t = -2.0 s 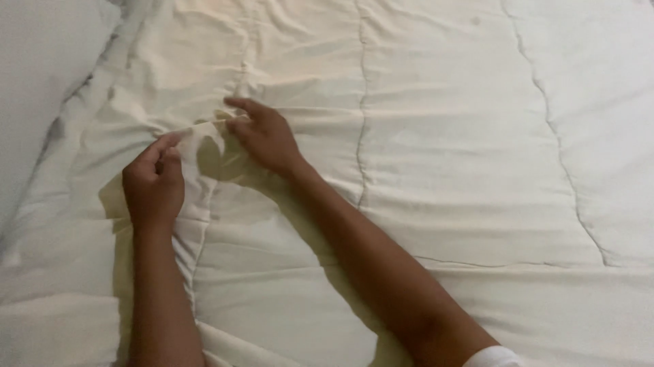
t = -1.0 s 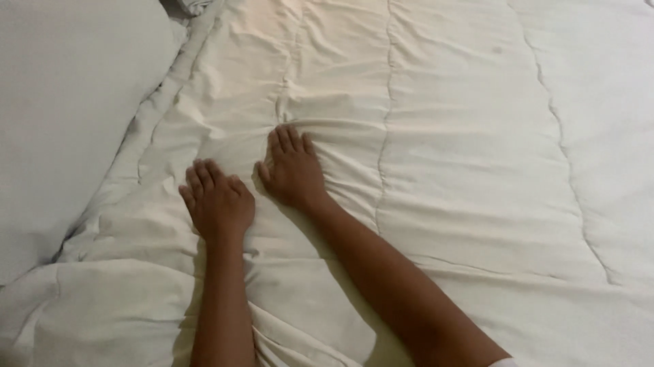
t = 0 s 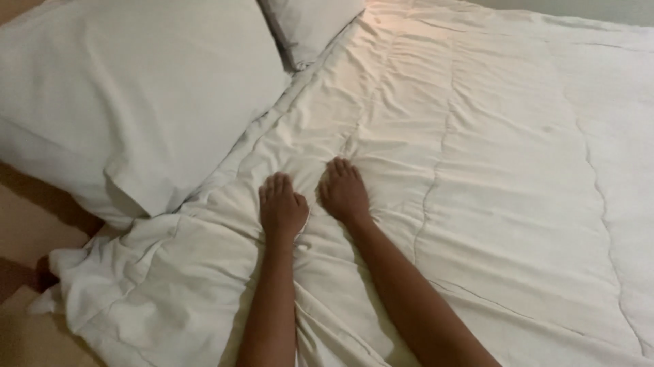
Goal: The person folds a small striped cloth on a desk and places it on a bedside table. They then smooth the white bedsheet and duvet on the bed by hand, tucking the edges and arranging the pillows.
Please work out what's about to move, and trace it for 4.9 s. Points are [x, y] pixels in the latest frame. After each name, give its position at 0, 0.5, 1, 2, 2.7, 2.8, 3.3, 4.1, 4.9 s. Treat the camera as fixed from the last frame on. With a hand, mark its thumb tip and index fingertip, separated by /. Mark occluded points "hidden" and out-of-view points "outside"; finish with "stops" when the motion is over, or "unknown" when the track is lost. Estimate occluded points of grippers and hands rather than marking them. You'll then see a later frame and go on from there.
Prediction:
left hand: [296, 193]/[285, 175] [297, 192]/[282, 170] [281, 216]/[249, 203] [274, 237]/[246, 215] [276, 211]/[243, 191] [274, 212]/[244, 193] [284, 241]/[252, 219] [281, 227]/[260, 211] [358, 306]/[300, 272]
right hand: [322, 182]/[332, 162] [319, 170]/[324, 153] [293, 205]/[305, 172] [290, 220]/[308, 181] [283, 198]/[301, 164] [283, 197]/[301, 166] [290, 218]/[299, 188] [295, 200]/[299, 187] [356, 274]/[373, 241]

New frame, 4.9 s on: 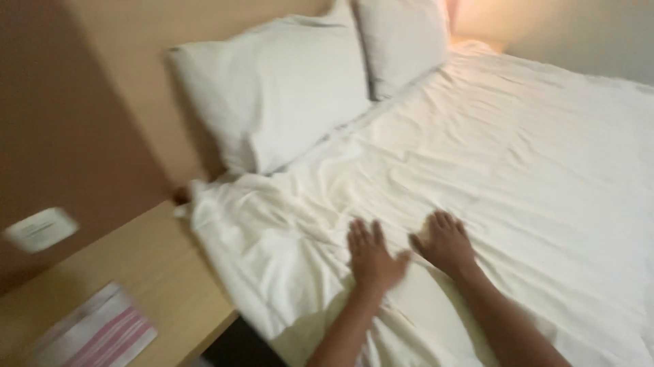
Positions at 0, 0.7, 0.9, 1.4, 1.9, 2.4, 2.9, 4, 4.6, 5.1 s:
white cloth with pink stripes: [97, 334] [97, 334] [97, 334] [97, 334] [97, 334] [97, 334] [97, 334] [97, 334] [130, 312] [96, 319]
left hand: [410, 251]/[372, 218] [418, 254]/[403, 224] [453, 266]/[436, 232] [474, 249]/[458, 220] [510, 291]/[488, 251] [541, 286]/[518, 245] [444, 275]/[433, 244] [270, 275]/[249, 254] [93, 343]/[58, 331] [58, 328]/[27, 325]
right hand: [412, 237]/[431, 218] [458, 260]/[484, 243] [486, 257]/[517, 244] [497, 240]/[523, 225] [524, 281]/[549, 261] [562, 276]/[592, 261] [459, 252]/[459, 241] [278, 284]/[283, 251] [108, 337]/[105, 307] [58, 329]/[55, 299]

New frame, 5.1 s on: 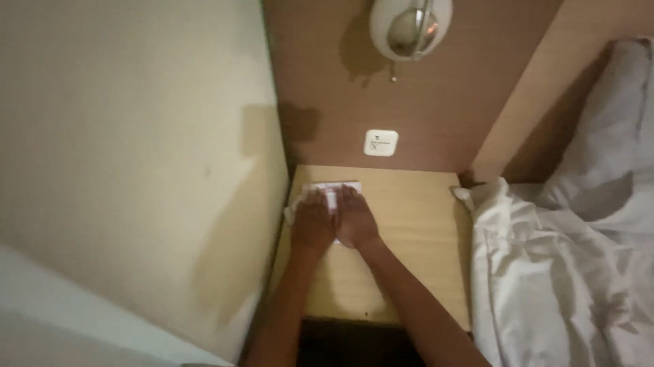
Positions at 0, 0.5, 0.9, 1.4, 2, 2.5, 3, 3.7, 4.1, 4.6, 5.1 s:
white cloth with pink stripes: [329, 209] [329, 205] [331, 197] [359, 200] [382, 193] [402, 195] [412, 195] [439, 208] [426, 235] [427, 245] [397, 272]
left hand: [336, 213]/[322, 196] [337, 206]/[325, 188] [340, 201]/[329, 182] [368, 203]/[359, 183] [392, 199]/[382, 180] [412, 198]/[401, 179] [424, 199]/[413, 178] [453, 211]/[442, 189] [439, 245]/[432, 219] [453, 262]/[441, 232] [408, 281]/[399, 251]
right hand: [333, 212]/[341, 189] [336, 206]/[338, 186] [339, 198]/[341, 177] [369, 205]/[373, 182] [394, 197]/[398, 176] [415, 197]/[418, 177] [424, 199]/[429, 176] [455, 213]/[459, 189] [438, 245]/[442, 221] [447, 258]/[457, 233] [411, 280]/[418, 250]

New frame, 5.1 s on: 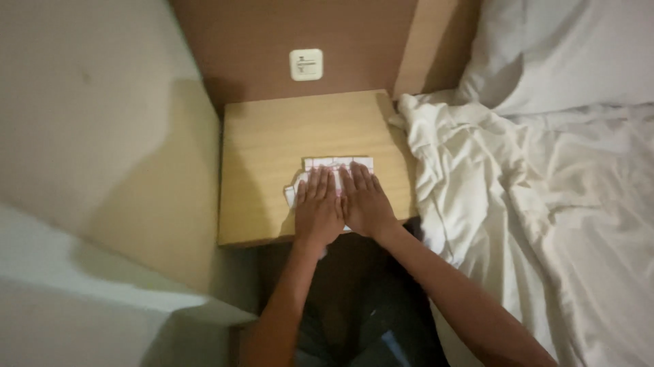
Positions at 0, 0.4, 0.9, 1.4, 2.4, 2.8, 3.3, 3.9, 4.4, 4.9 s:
white cloth with pink stripes: [334, 194] [315, 184] [264, 186] [272, 178] [370, 192] [385, 193] [386, 187] [379, 174] [376, 187] [368, 190]
left hand: [340, 195]/[330, 172] [322, 187]/[309, 165] [271, 190]/[255, 168] [277, 179]/[262, 160] [378, 192]/[364, 170] [393, 195]/[380, 172] [393, 188]/[381, 166] [387, 174]/[375, 153] [380, 188]/[371, 166] [366, 173]/[355, 149]
right hand: [343, 195]/[346, 168] [326, 187]/[325, 159] [270, 191]/[269, 161] [278, 178]/[279, 153] [381, 193]/[381, 165] [395, 194]/[397, 168] [396, 186]/[398, 161] [389, 174]/[392, 149] [386, 187]/[390, 160] [372, 172]/[384, 145]

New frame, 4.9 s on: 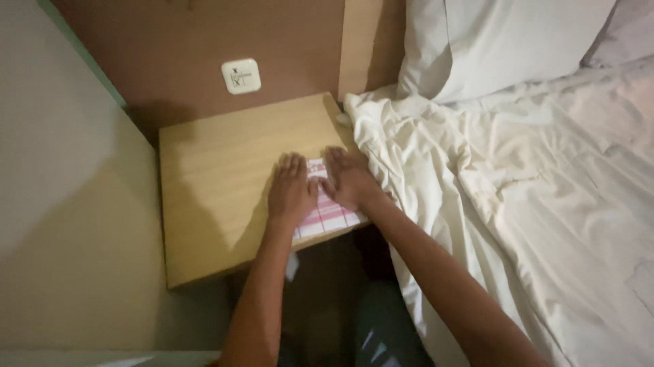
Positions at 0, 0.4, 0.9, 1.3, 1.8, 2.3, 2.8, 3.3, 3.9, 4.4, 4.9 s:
white cloth with pink stripes: [321, 202] [322, 205] [322, 200] [322, 199] [323, 208] [364, 129] outside hidden hidden hidden hidden
left hand: [317, 185]/[302, 163] [314, 184]/[299, 163] [313, 178]/[309, 171] [315, 177]/[314, 168] [315, 178]/[314, 164] [350, 110]/[354, 92] outside unknown
right hand: [322, 184]/[330, 156] [326, 187]/[335, 162] [330, 179]/[329, 168] [322, 180]/[326, 163] [329, 179]/[330, 170] [381, 108]/[377, 86] outside unknown

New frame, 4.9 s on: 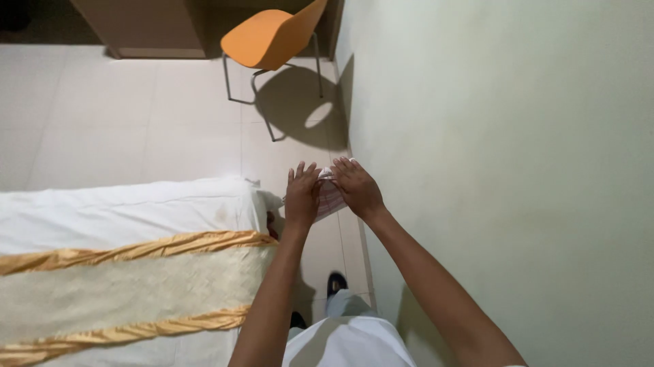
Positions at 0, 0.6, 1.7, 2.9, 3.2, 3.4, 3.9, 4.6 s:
white cloth with pink stripes: [324, 195] [303, 159] [165, 174] [34, 143] outside outside outside outside
left hand: [320, 182]/[321, 169] [296, 151]/[296, 140] [149, 175]/[140, 170] [16, 145]/[7, 144] outside outside outside outside
right hand: [333, 181]/[333, 166] [310, 145]/[306, 132] [152, 157]/[138, 155] [13, 128]/outside outside outside outside outside

